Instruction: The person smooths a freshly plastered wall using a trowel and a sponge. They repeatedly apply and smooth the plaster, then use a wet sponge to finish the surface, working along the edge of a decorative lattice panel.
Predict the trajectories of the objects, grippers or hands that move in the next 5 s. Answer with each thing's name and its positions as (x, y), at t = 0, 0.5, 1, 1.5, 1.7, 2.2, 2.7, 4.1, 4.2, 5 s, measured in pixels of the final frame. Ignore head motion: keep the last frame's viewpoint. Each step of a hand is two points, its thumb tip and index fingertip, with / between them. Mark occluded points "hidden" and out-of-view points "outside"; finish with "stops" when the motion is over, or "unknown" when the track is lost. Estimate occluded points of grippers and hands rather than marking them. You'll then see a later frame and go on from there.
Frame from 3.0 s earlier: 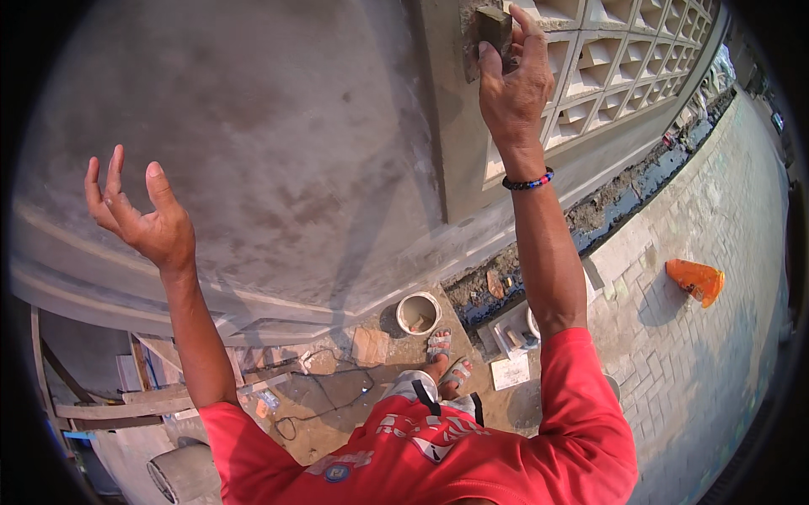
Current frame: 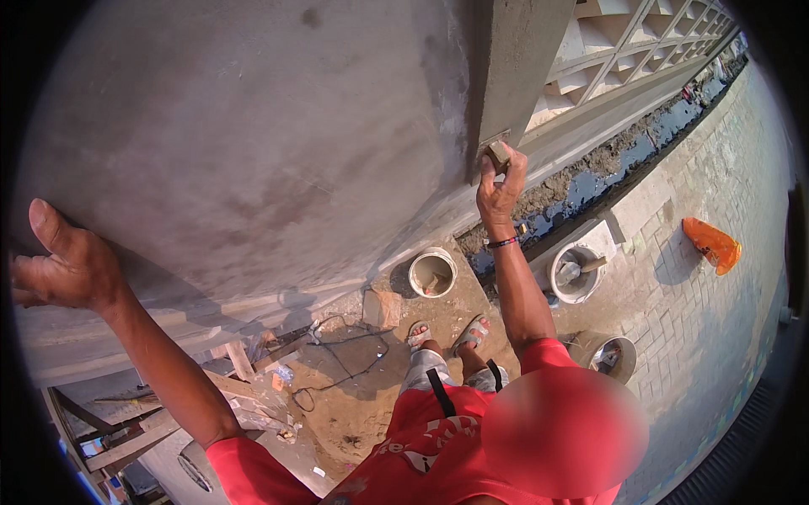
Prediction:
small metal trowel with block handle: (496, 151) (493, 157) (521, 179) (447, 188) (450, 178) (437, 167) (459, 177) (496, 175) (482, 170) (498, 282)
right hand: (489, 154)/(503, 141) (485, 167)/(502, 155) (511, 181)/(519, 176) (454, 198)/(450, 186) (456, 188)/(451, 175) (457, 184)/(443, 156) (458, 196)/(474, 172) (486, 177)/(501, 166) (480, 175)/(494, 162) (496, 284)/(508, 268)

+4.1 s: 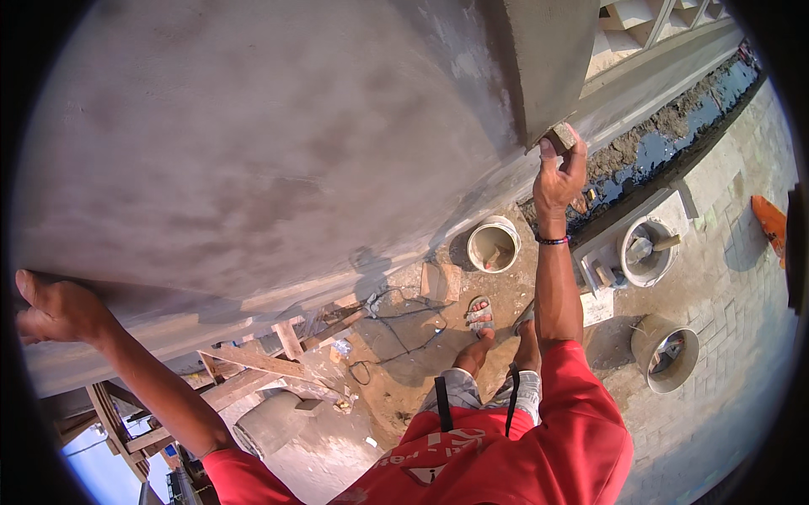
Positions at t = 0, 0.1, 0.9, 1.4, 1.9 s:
small metal trowel with block handle: (556, 138) (538, 131) (563, 262) (616, 204) hidden
right hand: (543, 140)/(561, 126) (536, 138)/(552, 121) (560, 265)/(574, 246) (609, 216)/(630, 182) unknown

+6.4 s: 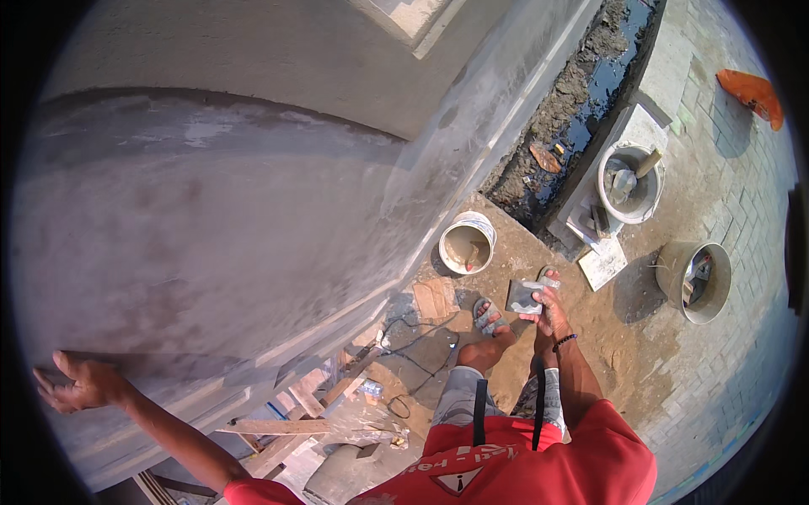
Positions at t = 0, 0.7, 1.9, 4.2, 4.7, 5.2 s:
small metal trowel with block handle: (525, 297) (423, 367) (487, 345) hidden hidden hidden
dark grey sponge block: hidden hidden hidden hidden (463, 256) (606, 261)
right hand: (537, 292)/(529, 283) (435, 395)/(417, 372) (574, 325)/(587, 293) (462, 238)/(462, 236) (456, 260)/(468, 253) (605, 256)/(601, 242)

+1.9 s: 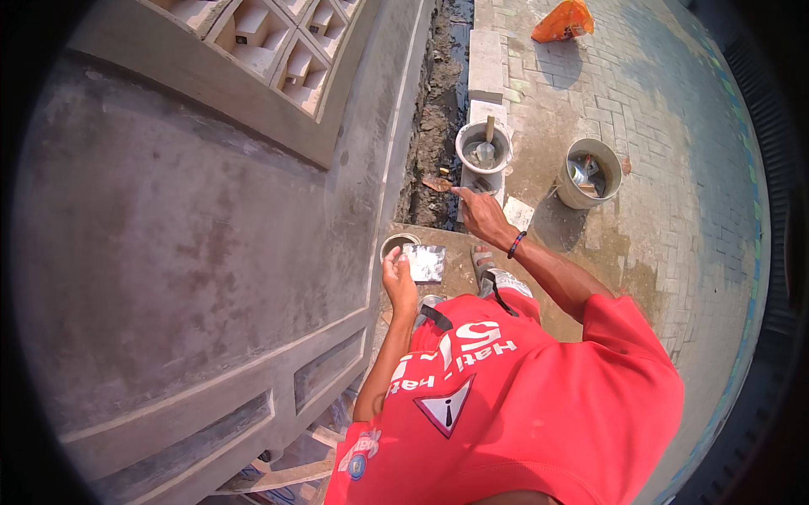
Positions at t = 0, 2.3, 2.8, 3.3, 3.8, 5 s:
dark grey sponge block: hidden hidden (404, 270) (463, 177) (209, 0) hidden
right hand: (459, 210)/(453, 190) (399, 262)/(398, 262) (401, 274)/(407, 267) (456, 173)/(455, 172) (225, 29)/outside unknown

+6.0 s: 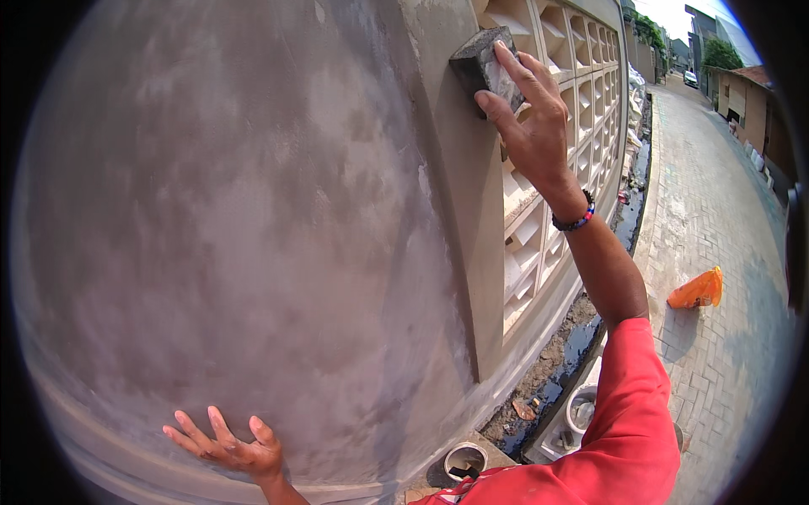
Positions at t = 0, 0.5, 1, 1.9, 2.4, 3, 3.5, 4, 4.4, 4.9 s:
dark grey sponge block: (488, 71) (452, 46) outside (479, 64) (483, 113) (487, 46) (502, 100) (506, 188) (506, 128) (493, 130)
right hand: (476, 99)/(491, 53) (445, 78)/(456, 18) outside outside (471, 150)/(483, 99) (477, 82)/(491, 30) (488, 131)/(505, 82) (488, 217)/(510, 179) (491, 152)/(512, 111) (479, 158)/(499, 110)

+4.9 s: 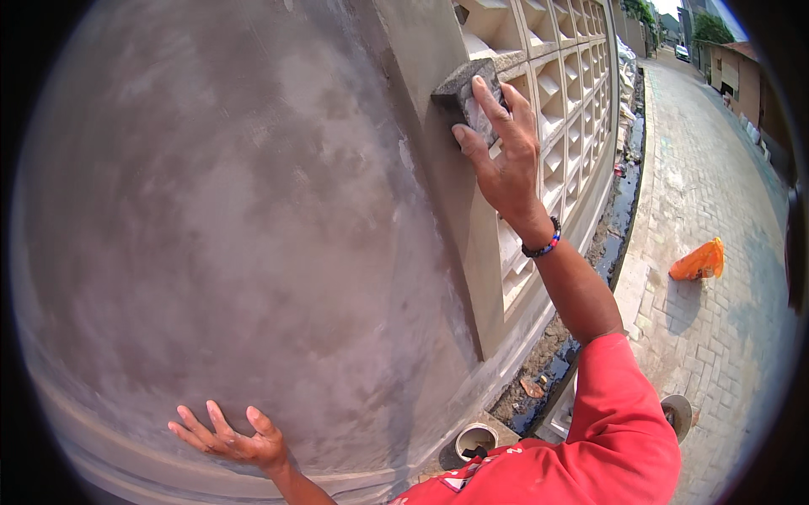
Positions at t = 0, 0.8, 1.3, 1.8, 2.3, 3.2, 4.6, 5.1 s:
dark grey sponge block: (469, 104) (451, 5) (449, 10) (469, 138) (476, 236) (468, 88) (494, 461) (466, 444)
right hand: (457, 133)/(473, 84) (438, 30)/outside (427, 14)/outside (429, 19)/outside (462, 265)/(474, 235) (454, 108)/(467, 63) (490, 463)/(491, 456) (469, 445)/(470, 440)

